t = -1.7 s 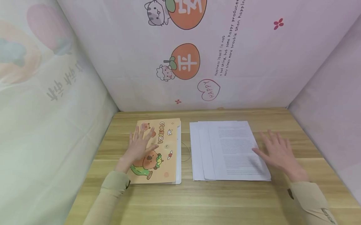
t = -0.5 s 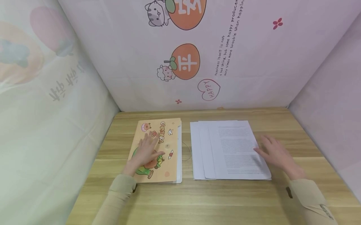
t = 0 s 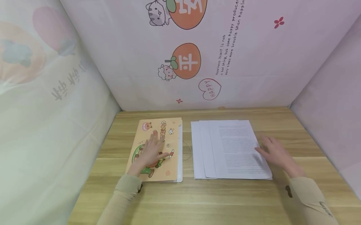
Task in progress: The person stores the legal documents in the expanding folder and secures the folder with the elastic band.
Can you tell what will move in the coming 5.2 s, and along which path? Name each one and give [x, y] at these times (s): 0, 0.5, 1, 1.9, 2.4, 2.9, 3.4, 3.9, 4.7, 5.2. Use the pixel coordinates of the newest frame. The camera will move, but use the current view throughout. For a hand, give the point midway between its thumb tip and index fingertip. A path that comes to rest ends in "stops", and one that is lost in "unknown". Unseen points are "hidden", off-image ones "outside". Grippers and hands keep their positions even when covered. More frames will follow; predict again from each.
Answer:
left hand: [170, 145] [172, 145] [176, 146] [178, 148] unknown
right hand: [261, 142] [261, 142] [260, 143] [260, 149] [258, 148] [257, 148] [258, 149] [257, 149] [257, 147] [262, 146]

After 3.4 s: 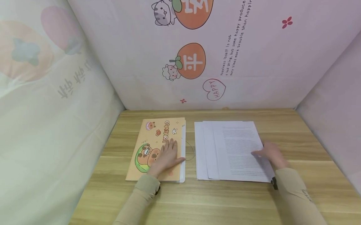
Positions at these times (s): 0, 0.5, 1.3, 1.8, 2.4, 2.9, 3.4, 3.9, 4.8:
bunch of printed white documents: [243, 151] [242, 150] [243, 150] [242, 151] [243, 151] [243, 149] [243, 147] [243, 146] [237, 143]
right hand: [262, 152] [261, 151] [261, 149] [267, 148] [267, 145] [267, 144] [268, 143] [268, 142] [262, 140]

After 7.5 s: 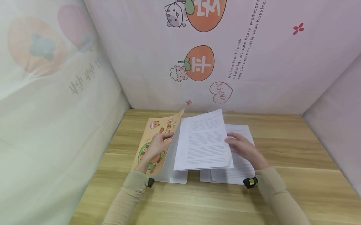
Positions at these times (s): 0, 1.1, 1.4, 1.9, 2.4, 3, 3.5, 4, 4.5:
bunch of printed white documents: [202, 141] [195, 142] [194, 141] [191, 141] [190, 142] [190, 144] [188, 145] [186, 145] [184, 145]
right hand: [227, 138] [220, 138] [219, 137] [216, 138] [213, 139] [213, 140] [210, 141] [207, 140] [203, 140]

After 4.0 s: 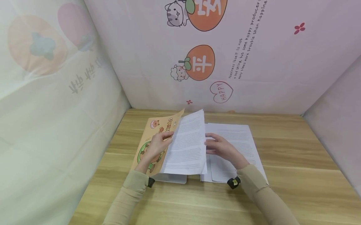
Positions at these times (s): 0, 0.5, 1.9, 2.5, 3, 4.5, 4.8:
bunch of printed white documents: [186, 144] [184, 145] [181, 147] [178, 147] stops
right hand: [207, 140] [203, 139] [196, 140] [192, 140] stops

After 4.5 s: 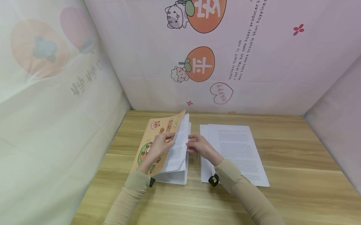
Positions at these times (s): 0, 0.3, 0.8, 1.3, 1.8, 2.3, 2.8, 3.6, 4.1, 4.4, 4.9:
right hand: [191, 140] [191, 140] [191, 140] [193, 140] [191, 139] [187, 139] [184, 139] [193, 141] [209, 142] [219, 143] [237, 145]

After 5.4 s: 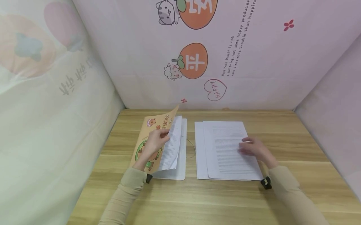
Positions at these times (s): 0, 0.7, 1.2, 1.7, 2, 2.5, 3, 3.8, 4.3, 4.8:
bunch of printed white documents: [229, 150] [229, 150] [229, 150] [229, 150] [229, 150] [229, 150] [229, 150] [232, 149] [233, 147] [234, 144]
right hand: [245, 143] [252, 145] [252, 147] [252, 151] [251, 151] [251, 151] [251, 150] [256, 143] stops

